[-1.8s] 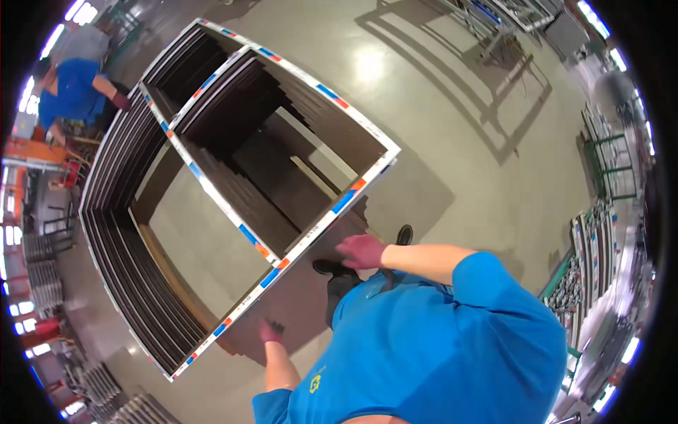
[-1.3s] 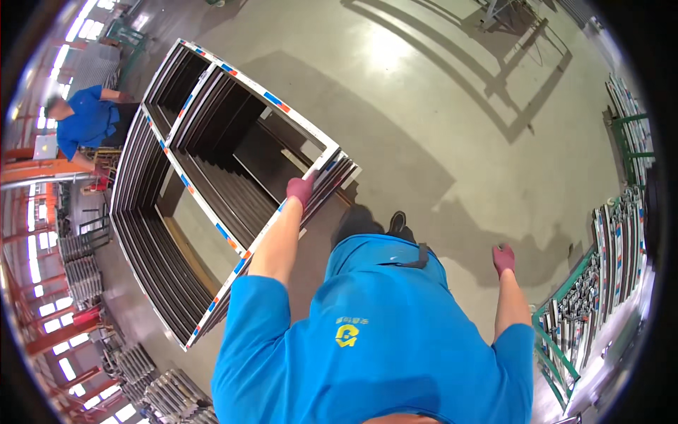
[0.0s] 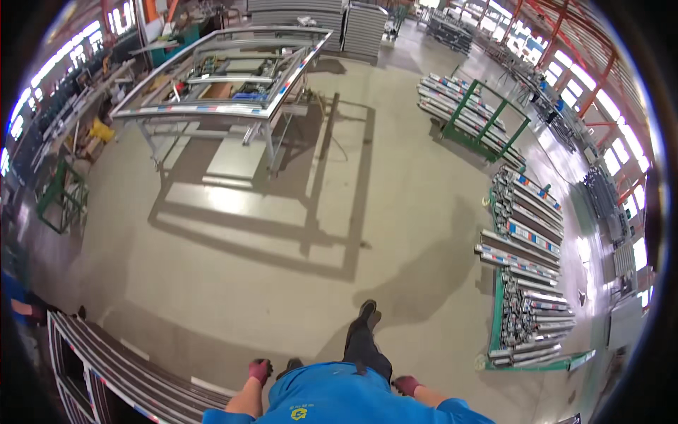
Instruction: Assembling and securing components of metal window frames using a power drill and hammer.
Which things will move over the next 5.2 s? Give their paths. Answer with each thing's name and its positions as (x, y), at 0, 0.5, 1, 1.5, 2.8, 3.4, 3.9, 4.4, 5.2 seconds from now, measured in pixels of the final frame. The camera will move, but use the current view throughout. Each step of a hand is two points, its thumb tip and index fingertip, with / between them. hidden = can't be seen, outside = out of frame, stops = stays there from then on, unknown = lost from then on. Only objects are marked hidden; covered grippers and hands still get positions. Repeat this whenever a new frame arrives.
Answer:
left hand: (267, 362)/(268, 363) (327, 241)/(321, 242) (337, 193)/(331, 196) (350, 117)/(347, 123) (355, 45)/(353, 49) (343, 5)/(340, 3) stops
right hand: (388, 384)/(392, 386) (422, 263)/(421, 267) (423, 210)/(425, 217) (410, 147)/(414, 155) (382, 71)/(384, 74) (360, 36)/(360, 38) (349, 26)/(348, 27) (345, 18)/(344, 19) (339, 10)/(341, 9)

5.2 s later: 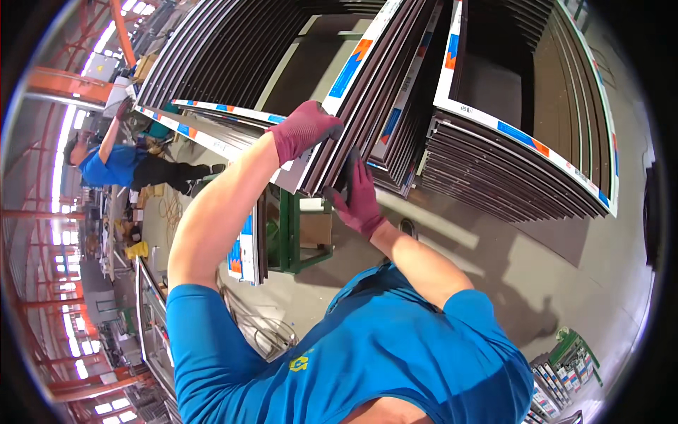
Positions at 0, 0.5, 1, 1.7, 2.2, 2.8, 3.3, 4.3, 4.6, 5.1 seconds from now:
bundle of brown metal window frames: (366, 61) (362, 54) (358, 53) (348, 61) (276, 162) (254, 182) (283, 191) (190, 360) (196, 385) (215, 413)
left hand: (337, 128)/(329, 135) (334, 128)/(323, 132) (329, 130)/(319, 126) (300, 191)/(296, 161) (233, 292)/(232, 261) (213, 313)/(192, 303) (259, 256)/(258, 238) (188, 391)/(188, 371) (193, 406)/(193, 389) (213, 421)/(217, 408)
right hand: (328, 192)/(353, 151) (326, 207)/(346, 159) (326, 213)/(342, 165) (382, 77)/(364, 29) (337, 124)/(320, 116) (328, 110)/(328, 114) (328, 105)/(334, 105) (242, 293)/(253, 288) (240, 326)/(250, 322) (230, 379)/(240, 378)

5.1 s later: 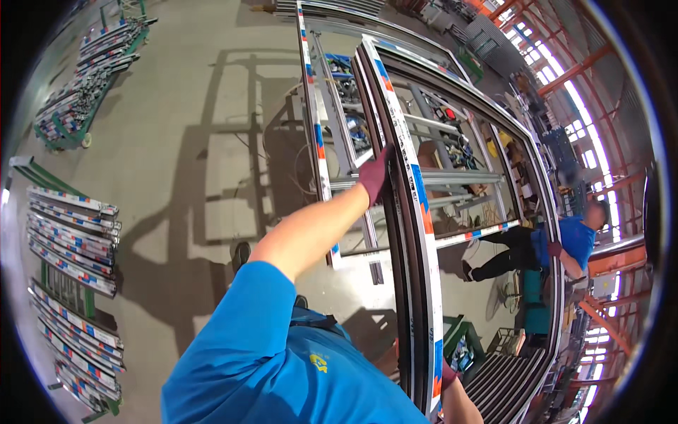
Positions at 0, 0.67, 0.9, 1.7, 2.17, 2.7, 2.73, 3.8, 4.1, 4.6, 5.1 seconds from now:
bundle of brown metal window frames: (415, 233) (351, 109) (335, 85) (308, 41) (308, 60) (297, 40) (298, 38) (308, 51) stops
wooden-handled hammer: hidden hidden hidden hidden (362, 127) (362, 127) (362, 127) (351, 129) (356, 126) (366, 66) (349, 57)
short metal profile block: hidden hidden hidden hidden hidden hidden hidden (337, 134) (343, 129) (356, 73) (332, 54)
left hand: (390, 147)/(388, 167) (330, 73)/(333, 90) (319, 55)/(316, 73) (299, 26)/(297, 38) (300, 56)/(300, 66) (289, 48)/(297, 57) (288, 47)/(296, 56) (308, 37)/(312, 36) (311, 38)/(314, 37) (343, 55)/(346, 60) (339, 46)/(337, 57)
right hand: (417, 343)/(404, 346) (386, 202)/(375, 208) (365, 171)/(356, 176) (328, 94)/(327, 103) (322, 109)/(323, 113) (304, 64)/(305, 76) (304, 64)/(304, 75) (342, 128)/(347, 142) (343, 126)/(347, 136) (351, 71)/(365, 79) (334, 65)/(344, 69)

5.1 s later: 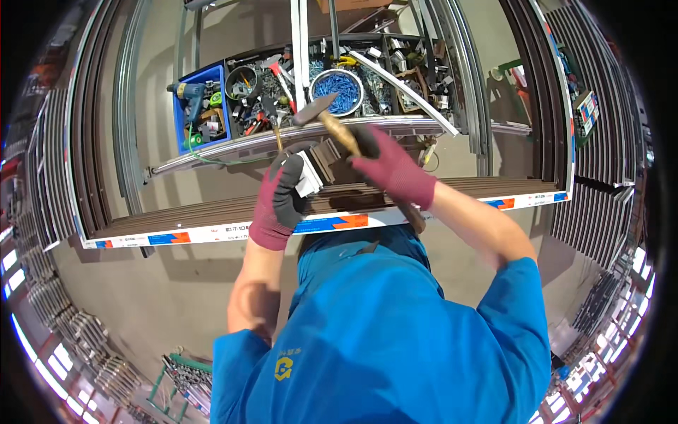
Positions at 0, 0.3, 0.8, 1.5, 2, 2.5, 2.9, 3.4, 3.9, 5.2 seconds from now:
wooden-handled hammer: (343, 136) (332, 172) (315, 194) (237, 214) (239, 216) (288, 203) (420, 204) (460, 167) (485, 112) (457, 122)
short metal profile block: (315, 167) (310, 156) (246, 206) (174, 234) (173, 241) (212, 210) (418, 178) (339, 181) (416, 171) (427, 195)
white metal profile strip: (404, 90) (404, 90) (392, 80) (416, 201) (488, 191) (494, 200) stops
left hand: (291, 155)/(310, 149) (286, 150)/(300, 137) (221, 204)/(234, 173) (156, 248)/(173, 203) (156, 250)/(174, 213) (186, 223)/(206, 194) (409, 164)/(395, 131) (358, 184)/(331, 162) (417, 187)/(406, 161) (437, 225)/(407, 180)
right hand: (351, 163)/(344, 134) (328, 175)/(323, 141) (398, 93)/(400, 88) (461, 200)/(462, 182) (526, 186)/(524, 179) (528, 182)/(531, 175) (423, 223)/(408, 194) (505, 150)/(495, 136) (540, 128)/(522, 102) (478, 131)/(472, 133)

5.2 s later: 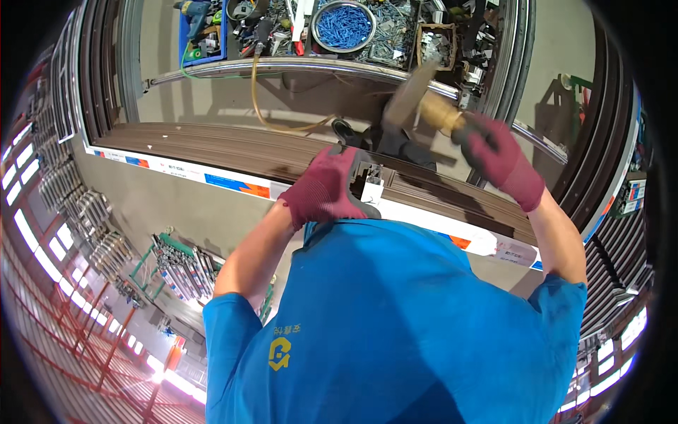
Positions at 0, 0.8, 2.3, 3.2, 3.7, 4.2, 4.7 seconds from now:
wooden-handled hammer: (440, 112) (421, 153) (376, 56) (351, 49) stops
short metal profile block: (369, 180) (371, 182) (350, 51) (337, 41) (337, 41) (337, 41) hidden
blue power drill with yellow patch: (196, 13) (196, 13) (196, 13) (189, 19) outside (451, 112) (440, 126)
left hand: (363, 218)/(356, 154) (365, 221)/(355, 148) (242, 36)/(224, 34) (186, 36)/(188, 39) (215, 150)/(182, 119) (213, 151)/(214, 146) (209, 165)/(213, 162)
right hand: (459, 139)/(456, 135) (446, 161)/(444, 140) (365, 40)/(365, 47) (240, 75)/(253, 51) (317, 20)/(304, 14) (518, 110)/(474, 70) (474, 101)/(438, 83)

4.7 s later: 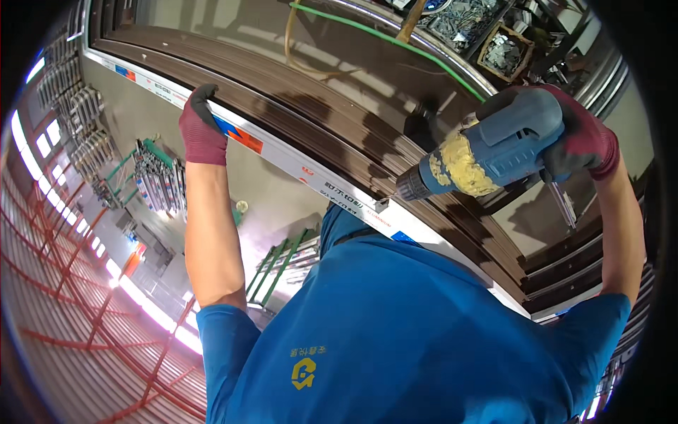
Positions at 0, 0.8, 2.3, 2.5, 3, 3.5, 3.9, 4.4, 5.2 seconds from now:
blue power drill with yellow patch: (493, 146) (477, 141) (481, 119) (491, 120) (471, 122) (466, 125) (465, 127) (505, 89) hidden
left hand: (206, 87)/(211, 83) (199, 95)/(205, 89) (193, 101)/(202, 93) (193, 97)/(202, 89) (187, 104)/(197, 97) (188, 100)/(197, 92) (191, 101)/(201, 94) (203, 87)/(209, 81) outside
right hand: (548, 151)/(509, 99) (538, 135)/(493, 91) (560, 105)/(502, 59) (568, 114)/(530, 55) (526, 136)/(482, 77) (515, 124)/(480, 85) (515, 128)/(479, 88) (558, 80)/(521, 51) unknown

